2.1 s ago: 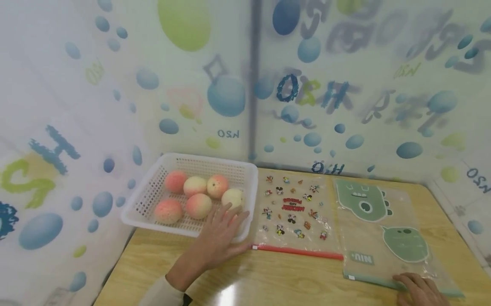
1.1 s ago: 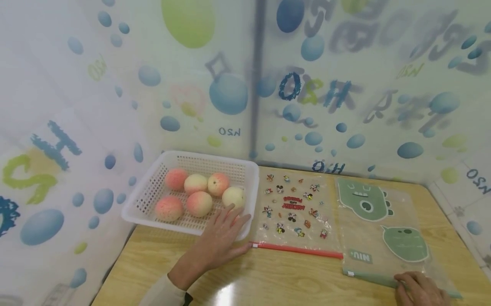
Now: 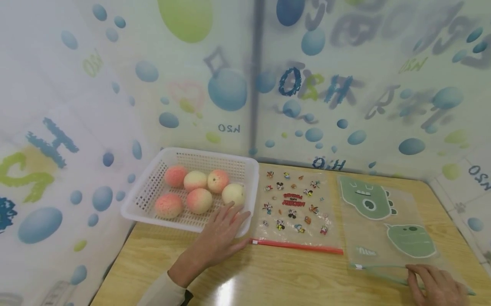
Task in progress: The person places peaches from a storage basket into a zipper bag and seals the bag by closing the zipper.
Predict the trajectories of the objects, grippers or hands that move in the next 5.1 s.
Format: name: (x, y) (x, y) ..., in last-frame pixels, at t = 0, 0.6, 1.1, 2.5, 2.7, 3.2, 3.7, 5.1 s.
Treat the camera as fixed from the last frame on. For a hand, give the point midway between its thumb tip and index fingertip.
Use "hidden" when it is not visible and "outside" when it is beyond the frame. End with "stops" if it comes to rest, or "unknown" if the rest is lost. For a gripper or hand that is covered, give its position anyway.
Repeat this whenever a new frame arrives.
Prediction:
clear zipper bag with green dinosaur print: (390, 228) (394, 228) (397, 234) hidden (381, 244) (371, 247) (369, 247) (356, 229)
left hand: (245, 226) (245, 225) (245, 225) (255, 232) (267, 236) (300, 251) (315, 254) (311, 230)
right hand: (407, 269) (421, 262) (420, 265) unknown

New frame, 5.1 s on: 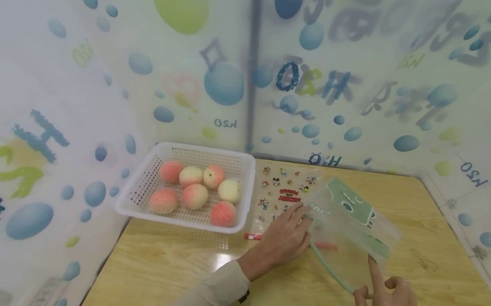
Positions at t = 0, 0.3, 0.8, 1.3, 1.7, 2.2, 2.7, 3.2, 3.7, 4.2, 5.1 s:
clear zipper bag with green dinosaur print: (351, 225) (352, 224) (356, 228) (362, 237) (364, 250) (361, 263) (358, 264) stops
left hand: (307, 226) (306, 220) (303, 219) (303, 221) (305, 222) (305, 235) (294, 233) (258, 208) (228, 200) (221, 209) (221, 213)
right hand: (365, 267) (367, 265) (356, 264) (348, 262) (324, 263) (310, 266) (307, 269) (310, 268) (311, 269) (308, 271) (306, 270)

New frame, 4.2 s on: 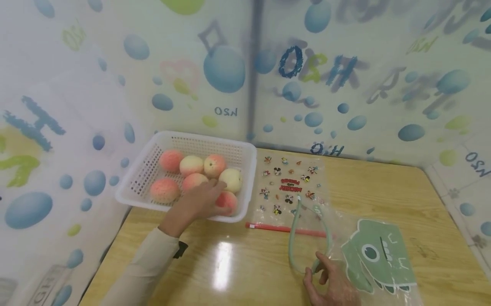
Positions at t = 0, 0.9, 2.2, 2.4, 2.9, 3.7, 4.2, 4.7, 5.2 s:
pink and yellow peach: (226, 203) (227, 203) (245, 189) (251, 193) (274, 212) (292, 230) (302, 236) (313, 233) (313, 233)
left hand: (222, 200) (222, 203) (242, 192) (248, 197) (271, 215) (288, 234) (297, 241) (290, 239) (286, 238)

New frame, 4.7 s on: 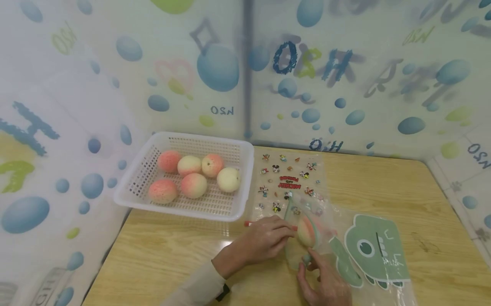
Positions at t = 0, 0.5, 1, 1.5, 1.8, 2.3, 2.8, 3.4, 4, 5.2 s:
left hand: (288, 237) (284, 235) (274, 227) (262, 217) (254, 207) (242, 196) (226, 191) (213, 185) (206, 184) (194, 183)

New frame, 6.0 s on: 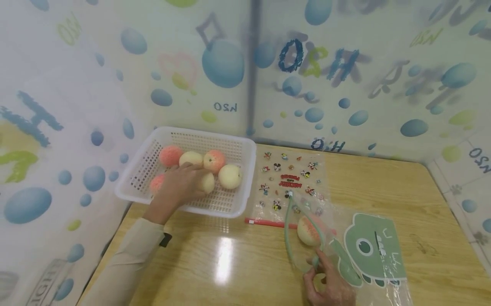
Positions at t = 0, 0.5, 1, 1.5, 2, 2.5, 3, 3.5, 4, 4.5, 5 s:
pink and yellow peach: (203, 182) (208, 185) (216, 180) (222, 178) (233, 180) (241, 183) (247, 187) (257, 193) (268, 205) (289, 229) (302, 238)
left hand: (204, 182) (208, 184) (216, 180) (222, 179) (232, 181) (239, 185) (246, 189) (257, 198) (264, 208) (283, 233) (294, 240)

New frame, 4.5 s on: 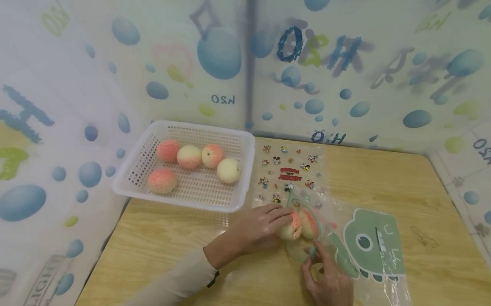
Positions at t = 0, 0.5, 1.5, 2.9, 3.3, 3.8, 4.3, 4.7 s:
clear zipper bag with green dinosaur print: (349, 243) (352, 242) (355, 245) (358, 251) stops
pink and yellow peach: (288, 224) (301, 233) (306, 228) (319, 240) stops
left hand: (282, 228) (293, 234) (293, 229) (263, 200) (243, 184) (229, 168) (226, 169) (225, 170)

